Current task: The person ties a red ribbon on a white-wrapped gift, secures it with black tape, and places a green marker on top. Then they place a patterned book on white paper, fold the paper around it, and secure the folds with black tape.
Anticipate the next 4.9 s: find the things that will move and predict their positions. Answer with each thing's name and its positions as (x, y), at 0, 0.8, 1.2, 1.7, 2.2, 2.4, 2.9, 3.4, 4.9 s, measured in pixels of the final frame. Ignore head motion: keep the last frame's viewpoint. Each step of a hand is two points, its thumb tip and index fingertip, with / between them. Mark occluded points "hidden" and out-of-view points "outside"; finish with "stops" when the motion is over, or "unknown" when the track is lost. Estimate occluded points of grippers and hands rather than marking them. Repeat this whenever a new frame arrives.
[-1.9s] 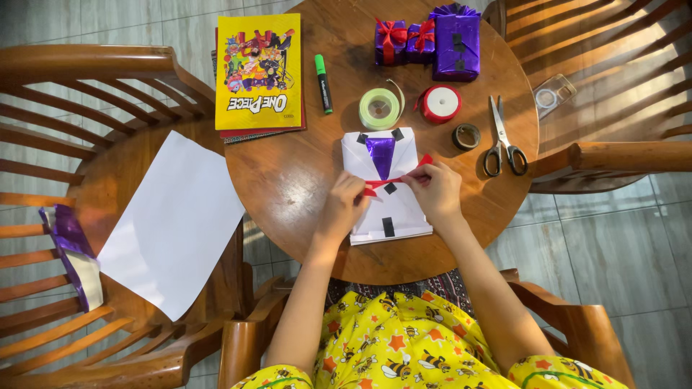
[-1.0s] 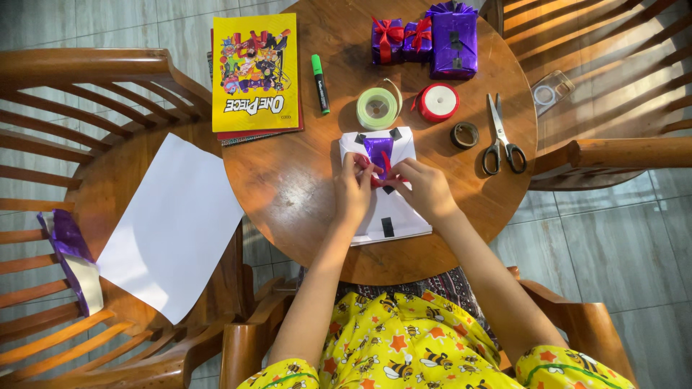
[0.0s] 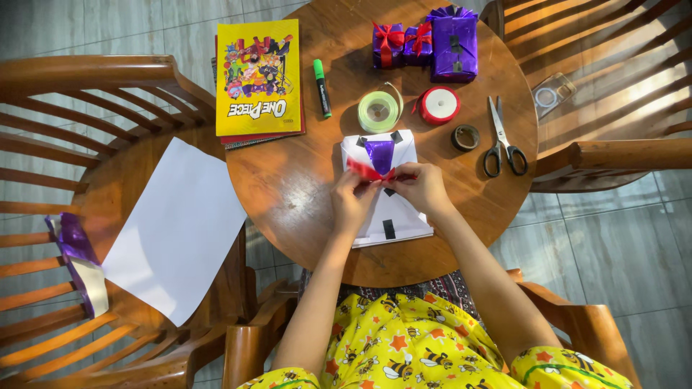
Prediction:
left hand: (379, 181)/(372, 178) (376, 194)/(370, 193) (384, 203)/(381, 198) (381, 192)/(378, 188) (379, 185)/(385, 184) (384, 183)/(387, 175) (376, 183)/(373, 179) (378, 190)/(373, 186) (377, 183)/(380, 182)
right hand: (390, 183)/(392, 180) (391, 182)/(396, 173) (382, 173)/(386, 161) (388, 171)/(394, 159) (402, 184)/(400, 174) (399, 182)/(401, 175) (396, 181)/(397, 179) (397, 180)/(397, 180) (397, 182)/(404, 181)

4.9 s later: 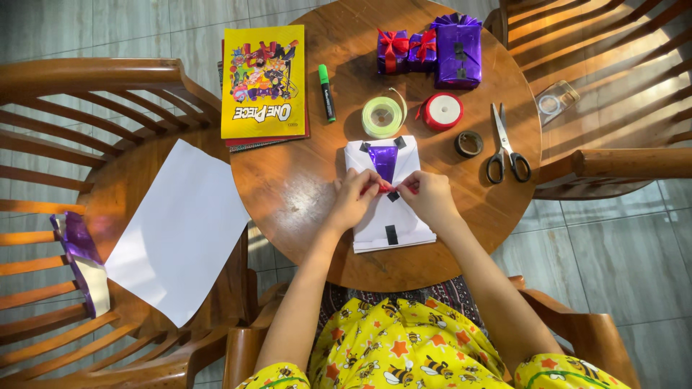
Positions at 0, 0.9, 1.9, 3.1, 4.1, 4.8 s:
left hand: (378, 187)/(381, 186) (386, 189)/(379, 185) (393, 195)/(388, 183) (390, 185)/(385, 177) (385, 191)/(383, 186) (383, 193)/(380, 188)

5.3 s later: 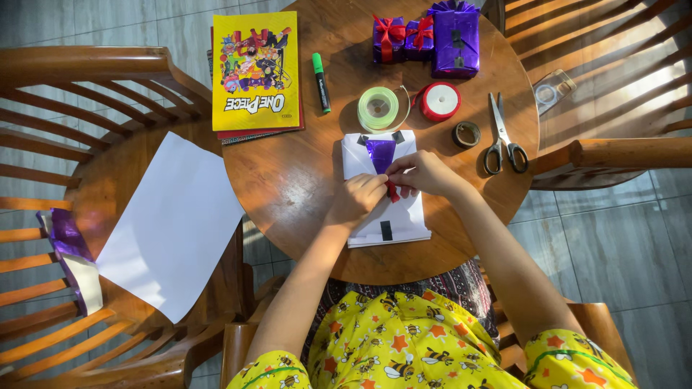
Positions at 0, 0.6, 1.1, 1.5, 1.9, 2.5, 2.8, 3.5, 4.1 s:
white-wrapped gift: (384, 191) (384, 191) (384, 191) (384, 191) (384, 191) (381, 185) (380, 186) (374, 179) (378, 184)
left hand: (383, 192)/(383, 188) (380, 191)/(376, 184) (345, 190)/(349, 181) (341, 201)/(345, 184) (353, 227)/(354, 211) (376, 240)/(371, 216) (372, 236)/(360, 211) (390, 220)/(370, 205) (463, 154)/(461, 134)
right hand: (392, 178)/(389, 178) (394, 174)/(397, 172) (441, 146)/(437, 138) (413, 193)/(411, 185) (428, 203)/(425, 193) (399, 237)/(398, 226) (397, 232)/(407, 215) (397, 229)/(404, 219) (465, 188)/(465, 186)

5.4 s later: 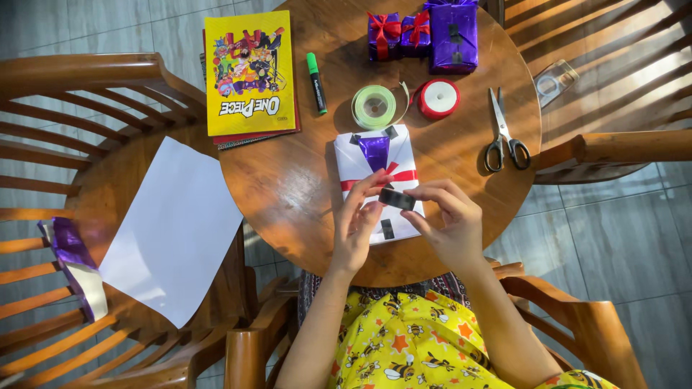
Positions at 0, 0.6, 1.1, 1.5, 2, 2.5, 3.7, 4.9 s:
black tape roll: (397, 199) (388, 221) (390, 225) (386, 231) (382, 234) (385, 238) (383, 219) (369, 215)
left hand: (379, 205)/(381, 177) (390, 209)/(396, 202) (396, 212)/(400, 206) (396, 215)/(398, 210) (386, 214)/(397, 215) (381, 218)/(394, 225) (370, 195)/(389, 191) (381, 215)/(368, 197)
right hand: (405, 214)/(410, 193) (409, 221)/(407, 209) (407, 226)/(411, 214) (402, 234)/(405, 225) (400, 233)/(399, 222) (409, 233)/(412, 231) (394, 216)/(383, 199) (392, 211)/(395, 206)

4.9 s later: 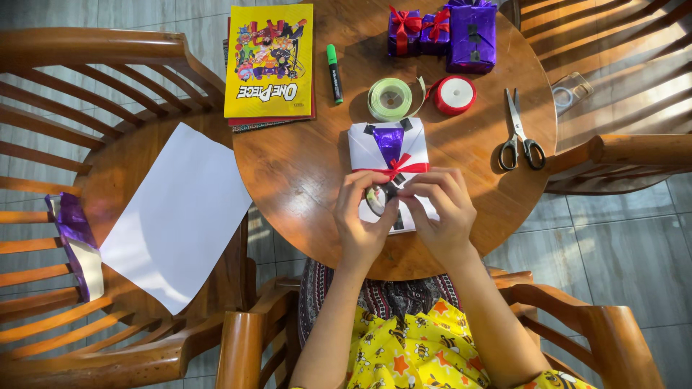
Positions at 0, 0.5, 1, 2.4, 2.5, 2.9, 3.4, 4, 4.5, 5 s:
black tape roll: (382, 199) (391, 193) (387, 197) (384, 197) (387, 196) (397, 202) (390, 208) (395, 223) (405, 226) (403, 223)
left hand: (394, 199)/(383, 180) (397, 210)/(396, 197) (402, 214)/(398, 205) (398, 211)/(395, 203) (400, 211)/(398, 204) (409, 215)/(404, 208) (399, 212)/(395, 205) (403, 211)/(398, 203) (414, 224)/(408, 212) (405, 210)/(402, 196)
right hand: (405, 196)/(409, 190) (412, 205)/(434, 196) (425, 210)/(431, 199) (410, 209)/(414, 202) (414, 208)/(418, 202) (424, 207)/(429, 208) (411, 218)/(420, 191) (406, 199)/(409, 192) (413, 198)/(416, 191) (412, 195)/(415, 179)

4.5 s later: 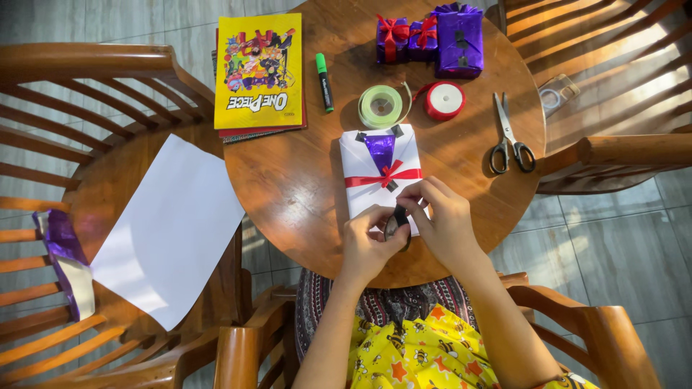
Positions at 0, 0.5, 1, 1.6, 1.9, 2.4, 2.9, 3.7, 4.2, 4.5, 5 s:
black tape roll: (397, 230) (395, 228) (390, 238) (404, 243) (437, 254) (484, 208) (453, 203) (385, 237) (385, 236) (330, 213) hidden
black-handled scissors: (508, 138) (508, 138) (508, 138) (508, 138) (508, 138) (530, 130) (507, 162) (440, 226) (446, 226) (466, 176) (448, 173)
cut piece of black tape: hidden hidden hidden hidden hidden hidden hidden hidden (395, 190) (336, 177) (345, 196)
left hand: (406, 228)/(399, 216) (396, 215)/(393, 200) (393, 219)/(389, 226) (418, 229)/(404, 195) (455, 240)/(445, 211) (498, 196)/(491, 172) (469, 193)/(456, 161) (403, 237)/(392, 198) (401, 237)/(394, 189) (354, 207)/(333, 177) (354, 215)/(340, 190)
right hand: (403, 203)/(407, 196) (403, 199)/(405, 184) (392, 196)/(394, 185) (408, 193)/(407, 184) (454, 176)/(459, 153) (513, 152)/(532, 146) (495, 184)/(495, 176) (457, 245)/(459, 232) (461, 241)/(466, 232) (471, 196)/(479, 187) (392, 194)/(389, 182)

